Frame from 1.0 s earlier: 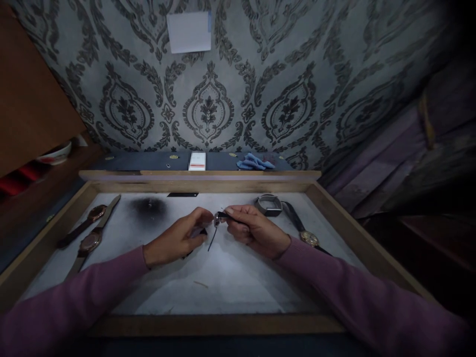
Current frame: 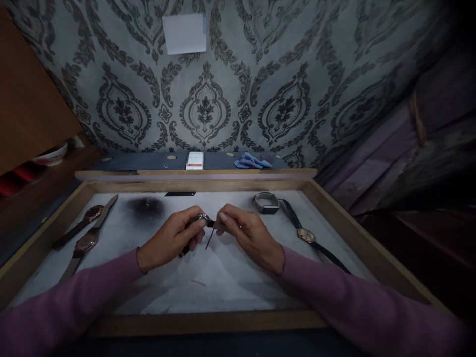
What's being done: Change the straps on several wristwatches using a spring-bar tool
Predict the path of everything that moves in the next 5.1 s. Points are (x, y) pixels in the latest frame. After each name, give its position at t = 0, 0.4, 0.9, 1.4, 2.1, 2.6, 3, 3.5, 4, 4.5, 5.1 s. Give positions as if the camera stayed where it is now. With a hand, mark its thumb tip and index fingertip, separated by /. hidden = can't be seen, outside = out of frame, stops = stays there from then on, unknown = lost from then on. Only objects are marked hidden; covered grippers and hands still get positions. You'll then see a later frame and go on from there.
silver wristwatch with black strap: (205, 219) (203, 218) (204, 229) (203, 223) (202, 222) (204, 225) (203, 227) (203, 225) (202, 225) (202, 231) (201, 237)
left hand: (210, 219)/(201, 234) (210, 219)/(205, 233) (214, 231)/(206, 242) (210, 226)/(199, 241) (209, 223)/(203, 238) (209, 227)/(200, 242) (211, 229)/(204, 243) (210, 228)/(201, 243) (212, 227)/(201, 242) (211, 234)/(205, 247) (208, 239)/(205, 253)
right hand: (220, 214)/(220, 229) (215, 222)/(219, 238) (215, 228)/(216, 239) (215, 226)/(216, 240) (212, 223)/(217, 243) (213, 227)/(218, 243) (216, 232)/(218, 245) (215, 230)/(218, 244) (215, 229)/(215, 242) (213, 235)/(216, 248) (217, 239)/(220, 253)

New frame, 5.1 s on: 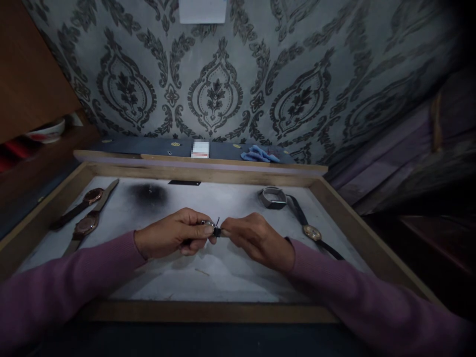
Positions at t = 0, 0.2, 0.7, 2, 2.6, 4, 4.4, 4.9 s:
silver wristwatch with black strap: (210, 227) (210, 227) (211, 228) (207, 222) (207, 220) (207, 213) stops
left hand: (219, 229)/(214, 244) (220, 230)/(215, 244) (221, 232)/(217, 247) (215, 224)/(212, 236) (215, 226)/(212, 231) (214, 215)/(208, 229) (214, 216)/(206, 231) (215, 219)/(206, 233)
right hand: (226, 230)/(229, 245) (228, 230)/(230, 245) (231, 232)/(230, 246) (224, 226)/(214, 213) (225, 222)/(230, 235) (225, 220)/(220, 233) (225, 220)/(222, 235) (224, 221)/(224, 237)

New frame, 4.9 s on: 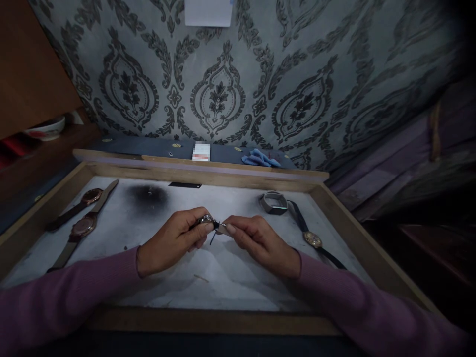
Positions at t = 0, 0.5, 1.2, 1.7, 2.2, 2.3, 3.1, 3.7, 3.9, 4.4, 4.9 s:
silver wristwatch with black strap: (209, 220) (207, 222) (207, 225) (207, 228) (206, 237) (206, 237) (206, 235) (206, 231) (207, 230) (205, 228) (206, 234)
left hand: (216, 224)/(206, 239) (215, 226)/(204, 240) (212, 230)/(204, 243) (211, 233)/(205, 244) (214, 242)/(205, 253) (215, 244)/(204, 254) (211, 240)/(202, 250) (215, 238)/(209, 248) (217, 236)/(209, 246) (214, 235)/(205, 246) (218, 241)/(211, 251)
right hand: (226, 227)/(224, 243) (223, 227)/(230, 246) (221, 232)/(224, 248) (220, 235)/(224, 253) (219, 245)/(227, 258) (220, 244)/(227, 257) (217, 244)/(227, 257) (221, 240)/(228, 252) (221, 237)/(228, 251) (219, 235)/(226, 252) (223, 242)/(226, 253)

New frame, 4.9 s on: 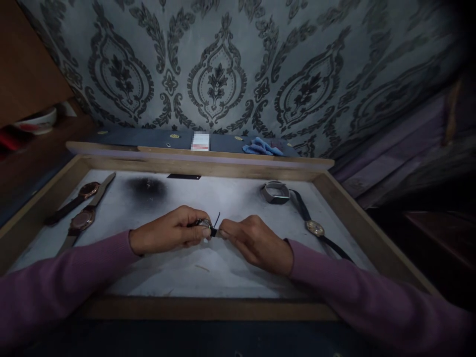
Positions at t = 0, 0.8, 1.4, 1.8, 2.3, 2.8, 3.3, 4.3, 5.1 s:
silver wristwatch with black strap: (207, 225) (206, 215) stops
left hand: (218, 232)/(211, 241) (215, 222)/(212, 228) stops
right hand: (224, 232)/(228, 243) (224, 222)/(224, 231) (221, 217)/(221, 229) (225, 219)/(219, 227) (226, 220)/(218, 224) (225, 217)/(225, 228) stops

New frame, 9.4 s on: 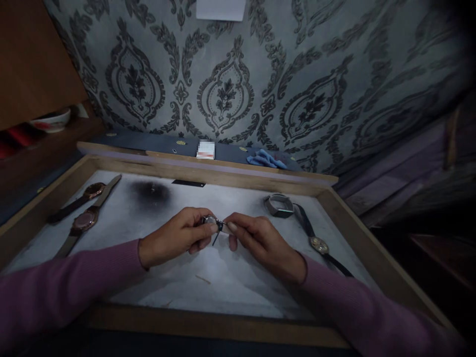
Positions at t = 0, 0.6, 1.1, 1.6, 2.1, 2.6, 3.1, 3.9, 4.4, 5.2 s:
silver wristwatch with black strap: (211, 221) (212, 222) (212, 223) (212, 227) (211, 231) (211, 235) (210, 227) (210, 234) (211, 229) (211, 227)
left hand: (227, 226)/(219, 236) (228, 228)/(218, 236) (226, 230)/(218, 239) (220, 233)/(214, 243) (218, 236)/(215, 246) (220, 242)/(213, 251) (214, 234)/(207, 244) (219, 242)/(214, 250) (222, 236)/(215, 245) (223, 235)/(216, 244)
right hand: (226, 225)/(224, 239) (226, 226)/(225, 239) (226, 227)/(221, 238) (223, 232)/(226, 248) (222, 234)/(228, 254) (228, 241)/(230, 253) (222, 229)/(229, 251) (227, 240)/(229, 253) (226, 234)/(226, 248) (225, 232)/(229, 248)

